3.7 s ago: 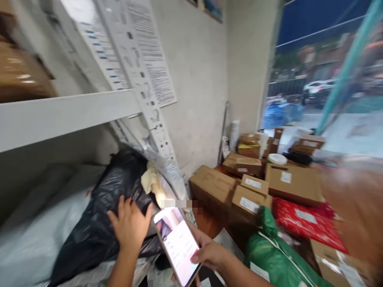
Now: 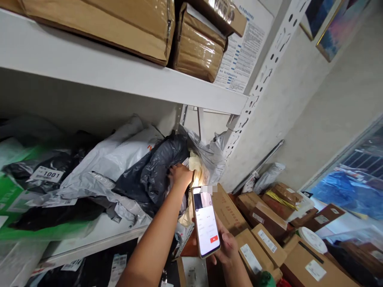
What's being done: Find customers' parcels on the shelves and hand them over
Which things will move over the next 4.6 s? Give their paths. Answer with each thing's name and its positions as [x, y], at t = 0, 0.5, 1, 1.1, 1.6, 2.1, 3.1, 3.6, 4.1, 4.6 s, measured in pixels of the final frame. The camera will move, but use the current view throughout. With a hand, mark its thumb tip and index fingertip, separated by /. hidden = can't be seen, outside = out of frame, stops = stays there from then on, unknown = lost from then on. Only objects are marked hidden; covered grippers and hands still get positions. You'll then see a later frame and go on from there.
smartphone: [206, 221] [196, 207] [191, 191] [191, 191] [192, 191] [192, 190] [194, 194] [194, 207] [193, 236] [218, 232]
black plastic mailer bag: [159, 171] [162, 171] [162, 170] [161, 171] [160, 172] [161, 171] [160, 170] [161, 168] [163, 165] [164, 164]
pale yellow mailer bag: [195, 171] [195, 171] [195, 171] [195, 171] [195, 171] [195, 171] [195, 171] [195, 171] [195, 171] [196, 186]
left hand: [191, 166]/[179, 164] [192, 176]/[178, 168] [185, 180]/[175, 169] [187, 181]/[178, 169] [187, 180]/[175, 168] [187, 180]/[177, 169] [184, 179]/[175, 168] unknown
right hand: [221, 234]/[204, 206] [208, 213]/[195, 193] [198, 195]/[192, 179] [198, 194]/[193, 179] [197, 196]/[194, 178] [196, 210]/[195, 177] [202, 216]/[196, 180] [205, 231]/[196, 191] [202, 265]/[194, 215] [221, 252]/[220, 215]

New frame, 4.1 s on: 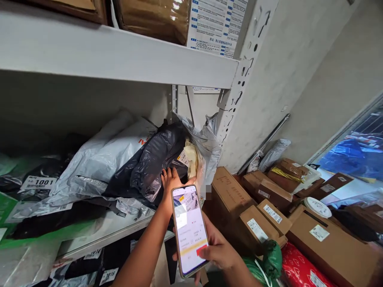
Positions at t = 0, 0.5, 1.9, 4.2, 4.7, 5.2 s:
smartphone: [190, 229] [217, 221] [225, 224] [192, 215] [207, 239] [225, 240]
pale yellow mailer bag: [191, 162] [192, 176] [186, 177] [185, 160] [188, 181] [178, 189]
translucent off-white mailer bag: hidden hidden hidden hidden [205, 170] [191, 173]
left hand: [191, 180]/[178, 167] [195, 155]/[191, 135] [176, 163]/[183, 157] [179, 172]/[178, 157] [204, 169]/[205, 156] [188, 179]/[180, 171]
right hand: [199, 259]/[191, 207] [219, 243]/[219, 203] [226, 244]/[227, 213] [191, 251]/[196, 200] [221, 280]/[208, 217] [239, 266]/[226, 222]

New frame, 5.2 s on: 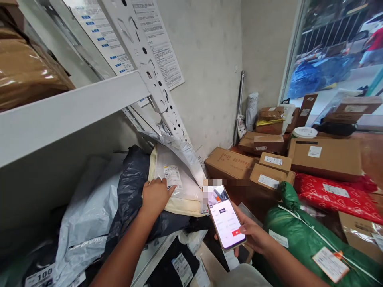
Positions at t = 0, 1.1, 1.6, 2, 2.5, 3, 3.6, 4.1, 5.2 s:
smartphone: [225, 215] [179, 196] [181, 193] [196, 191] [215, 201] [211, 261] outside outside outside
black plastic mailer bag: [132, 191] [132, 191] [132, 191] [137, 199] [142, 185] [144, 193] stops
pale yellow mailer bag: [171, 199] [154, 183] [154, 184] [166, 186] stops
left hand: [175, 185]/[167, 182] [170, 207]/[163, 194] [171, 206]/[164, 194] [186, 229]/[180, 217] [177, 202]/[171, 192] [194, 262]/[204, 245] outside outside outside
right hand: [239, 230]/[224, 199] [187, 183]/[176, 183] [189, 209]/[180, 182] [204, 206]/[193, 180] [220, 209]/[217, 195] [210, 262]/[212, 243] outside outside outside

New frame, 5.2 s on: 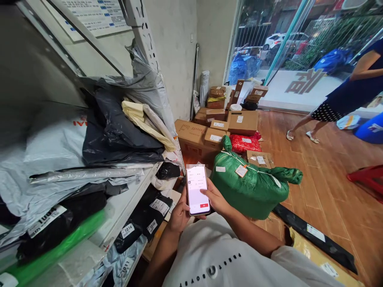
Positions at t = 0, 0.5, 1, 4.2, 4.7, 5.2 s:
smartphone: [197, 190] [190, 198] [208, 242] hidden hidden hidden
left hand: [189, 208]/[187, 182] [174, 214]/[177, 198] outside unknown
right hand: [200, 193]/[199, 179] [186, 187]/[182, 193] [187, 236]/[206, 258] unknown

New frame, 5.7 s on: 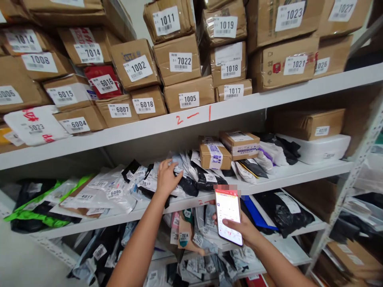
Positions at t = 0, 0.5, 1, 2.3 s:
smartphone: [229, 215] [217, 201] [222, 198] [258, 232]
white mailer labelled 7033: [178, 163] [178, 163] [185, 155] hidden
left hand: [181, 171]/[181, 163] [197, 171]/[192, 156] [191, 174]/[187, 170] unknown
right hand: [222, 220]/[216, 204] [213, 206]/[212, 196] [218, 199]/[215, 189] [252, 235]/[244, 220]

